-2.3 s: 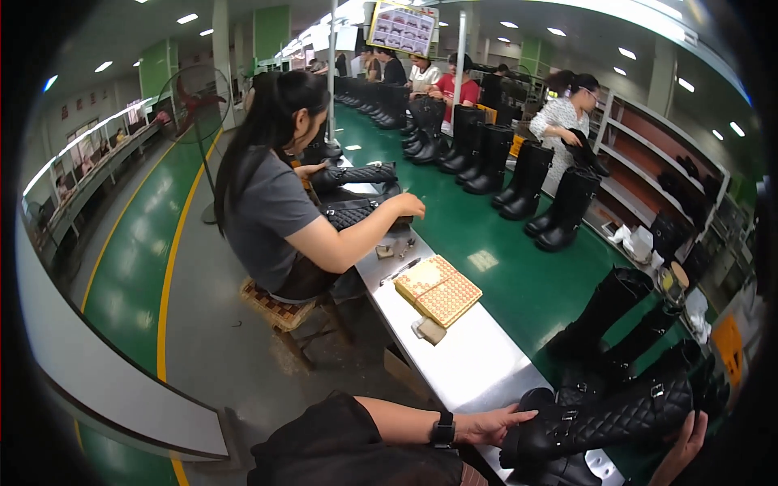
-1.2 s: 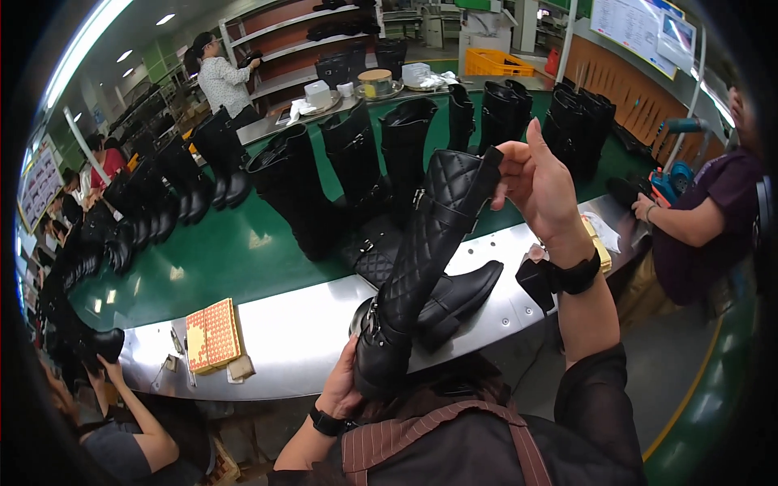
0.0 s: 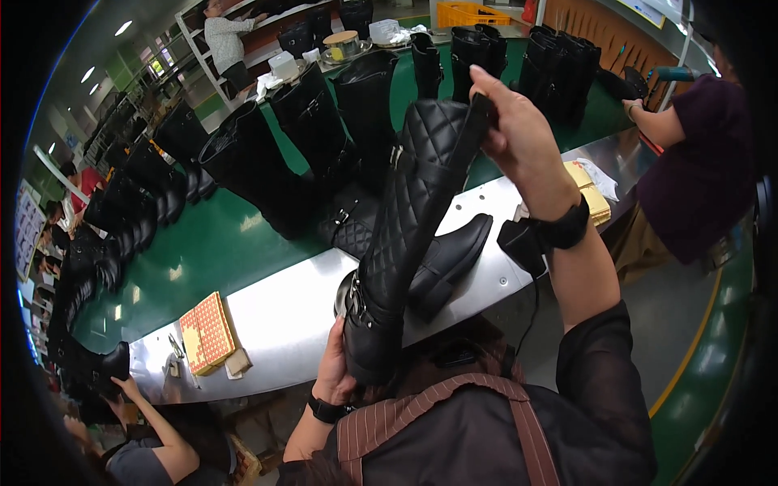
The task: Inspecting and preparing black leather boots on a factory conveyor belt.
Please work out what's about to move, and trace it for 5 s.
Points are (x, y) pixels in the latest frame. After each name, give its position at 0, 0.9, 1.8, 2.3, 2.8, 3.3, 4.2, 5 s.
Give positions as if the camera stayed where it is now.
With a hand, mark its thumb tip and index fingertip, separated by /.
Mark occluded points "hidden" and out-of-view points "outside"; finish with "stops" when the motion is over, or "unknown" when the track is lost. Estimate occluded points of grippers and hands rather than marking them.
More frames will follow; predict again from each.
black quilted buckle boot: (405, 237) (281, 228) (368, 192) (351, 197) (229, 243) (161, 215) (207, 138) (207, 138)
black quilted buckle boot: (423, 258) (466, 178) (422, 188) (411, 193) (297, 295) (186, 216) (242, 125) (242, 125)
black quilted buckle boot: (191, 146) (191, 146) (191, 146) (191, 146) (191, 146) (191, 146) (191, 146) (179, 160)
left hand: (330, 314)/(365, 304) (306, 297)/(333, 282) (418, 305)/(404, 279) (431, 291)/(382, 244) (334, 313)/(315, 300) (188, 240)/(179, 236) (238, 152)/(225, 154) (225, 189)/(198, 196)
right hand: (480, 71)/(479, 102) (484, 250)/(471, 220) (423, 267)/(426, 234) (434, 310)/(444, 245) (389, 346)/(365, 290) (441, 262)/(439, 244) (453, 271)/(452, 263) (466, 274)/(464, 263)

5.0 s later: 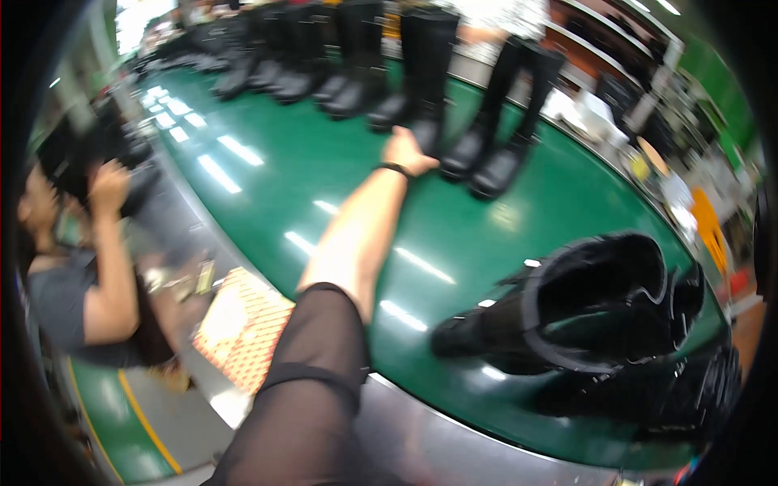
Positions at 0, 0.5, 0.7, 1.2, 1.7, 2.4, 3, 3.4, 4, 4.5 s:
left hand: (434, 164)/(398, 132) (355, 158)/(290, 34) outside/(228, 482) outside outside unknown
right hand: outside outside outside (616, 484)/(615, 482) (633, 477)/(633, 474) unknown

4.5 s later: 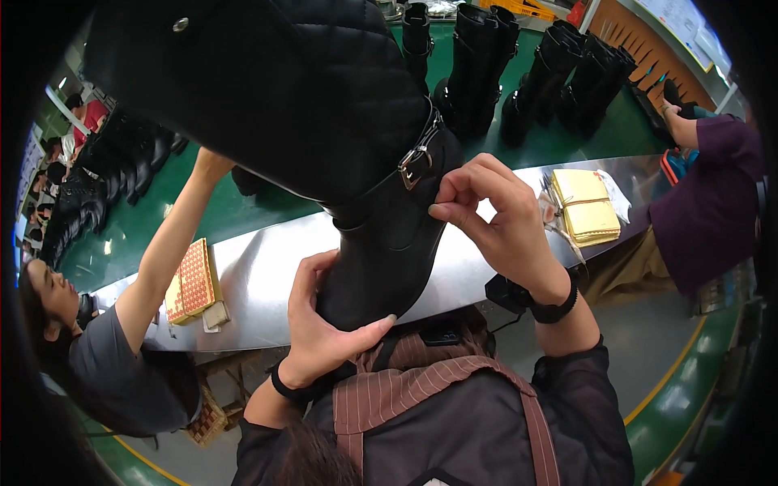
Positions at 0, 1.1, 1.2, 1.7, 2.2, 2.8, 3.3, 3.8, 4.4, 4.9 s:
black quilted buckle boot: (346, 152) (308, 95) (282, 109) (137, 123) (179, 107) stops
black quilted zip boot: (236, 135) (236, 135) (236, 135) (236, 135) (236, 135) (236, 135) (236, 135) (236, 135) (312, 95) (368, 63)
left hand: (390, 320)/(343, 258) (370, 299)/(322, 243) (356, 299)/(315, 244) (185, 192)/(162, 190) (208, 137)/(186, 131) (240, 126)/(238, 133) outside unknown
right hand: (438, 214)/(447, 202) (424, 190)/(434, 189) (410, 187)/(421, 188) (403, 197)/(411, 210) (400, 231)/(406, 238) (403, 234)/(409, 238) (450, 258)/(454, 255) (482, 264)/(485, 261) (475, 259)/(478, 257) (473, 260)/(476, 258)

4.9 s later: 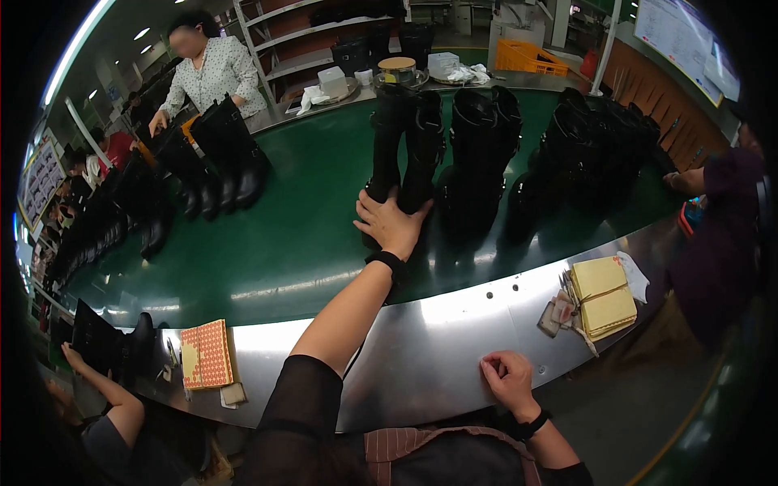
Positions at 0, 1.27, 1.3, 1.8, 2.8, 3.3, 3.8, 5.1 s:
black quilted zip boot: (387, 158) (459, 147) (459, 147) (429, 181) (368, 385) (379, 402) (364, 426) (347, 402)
black quilted zip boot: (422, 152) (422, 152) (422, 152) (465, 207) (560, 284) (562, 310) stops
left hand: (425, 208)/(395, 195) (482, 235)/(470, 196) (488, 223)/(469, 187) (450, 212)/(430, 218) (376, 420)/(359, 399) (360, 466)/(366, 454) outside (309, 369)/(294, 278)
right hand: (486, 364)/(489, 362) (485, 366)/(488, 363) (485, 366)/(488, 363) (481, 370)/(497, 346) (540, 320)/(551, 304) (443, 381)/(464, 338) (424, 321)/(419, 312) (372, 352)/(363, 350)

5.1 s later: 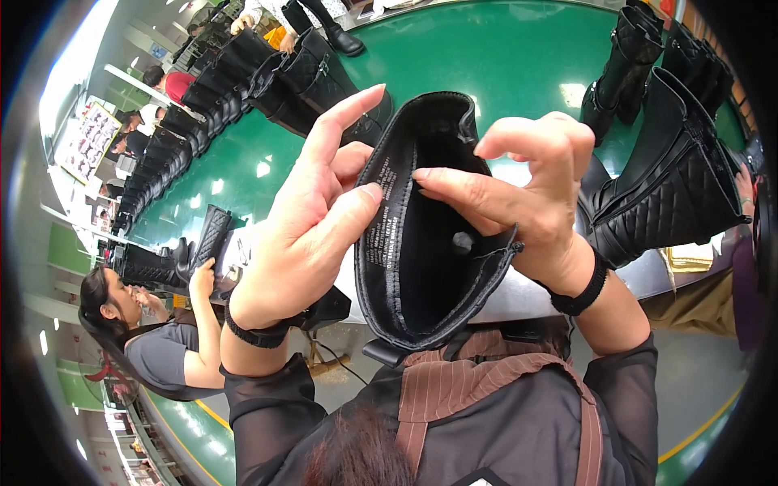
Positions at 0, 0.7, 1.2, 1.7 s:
black quilted zip boot: (425, 231) (427, 225) (454, 253) (389, 232)
left hand: (382, 195)/(373, 98) (379, 189)/(357, 96) (443, 326)/(351, 207) (449, 296)/(445, 276)
right hand: (459, 191)/(449, 179) (588, 141)/(590, 141) (527, 268)/(521, 255) (470, 272)/(479, 274)

